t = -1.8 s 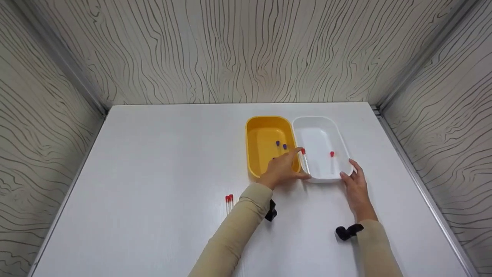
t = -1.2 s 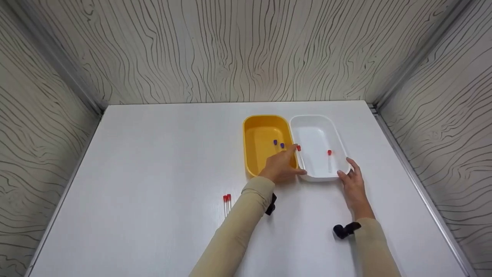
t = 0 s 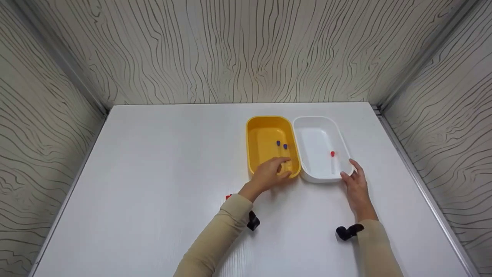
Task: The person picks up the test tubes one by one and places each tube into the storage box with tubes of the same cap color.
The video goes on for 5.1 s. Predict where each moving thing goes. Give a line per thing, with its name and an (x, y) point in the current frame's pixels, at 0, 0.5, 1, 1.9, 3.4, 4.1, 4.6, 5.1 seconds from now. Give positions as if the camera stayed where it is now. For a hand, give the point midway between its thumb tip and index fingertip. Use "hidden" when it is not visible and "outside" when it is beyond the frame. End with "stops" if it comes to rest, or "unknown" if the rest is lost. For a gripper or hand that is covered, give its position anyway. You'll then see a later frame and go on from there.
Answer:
red-capped test tube: (228, 209) (228, 209) (228, 209) (228, 209) (228, 210) (231, 200) (243, 192) (260, 183)
left hand: (297, 173) (276, 185) (254, 192) (236, 211) (235, 217) (239, 207) (250, 199) (267, 190)

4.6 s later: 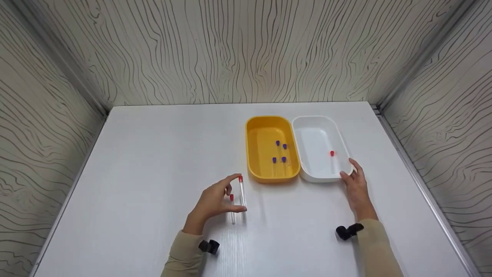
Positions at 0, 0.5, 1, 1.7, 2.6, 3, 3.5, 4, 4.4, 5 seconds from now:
red-capped test tube: (242, 192) (259, 183) (274, 176) (291, 163) (305, 162) (306, 160) (321, 157) stops
left hand: (250, 198) (267, 189) (282, 183) (298, 170) (314, 168) (315, 166) (312, 167) (311, 171) (303, 174) (281, 184)

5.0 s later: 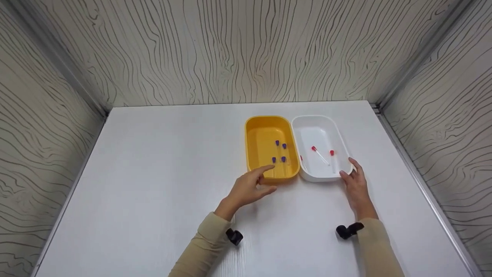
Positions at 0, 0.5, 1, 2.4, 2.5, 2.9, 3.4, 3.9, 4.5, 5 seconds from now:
red-capped test tube: (232, 207) (232, 207) (232, 207) (232, 210) (232, 210) (233, 209) (236, 198) (245, 186) (257, 177) (271, 170)
left hand: (281, 184) (258, 193) (245, 203) (241, 217) (240, 217) (241, 215) (245, 205) (254, 193) (267, 183) (280, 176)

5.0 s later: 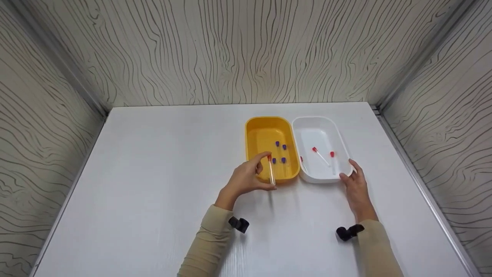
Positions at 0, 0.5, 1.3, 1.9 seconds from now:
red-capped test tube: (271, 171) (288, 164) (303, 160) (308, 158)
left hand: (280, 177) (295, 170) (312, 166) (318, 164)

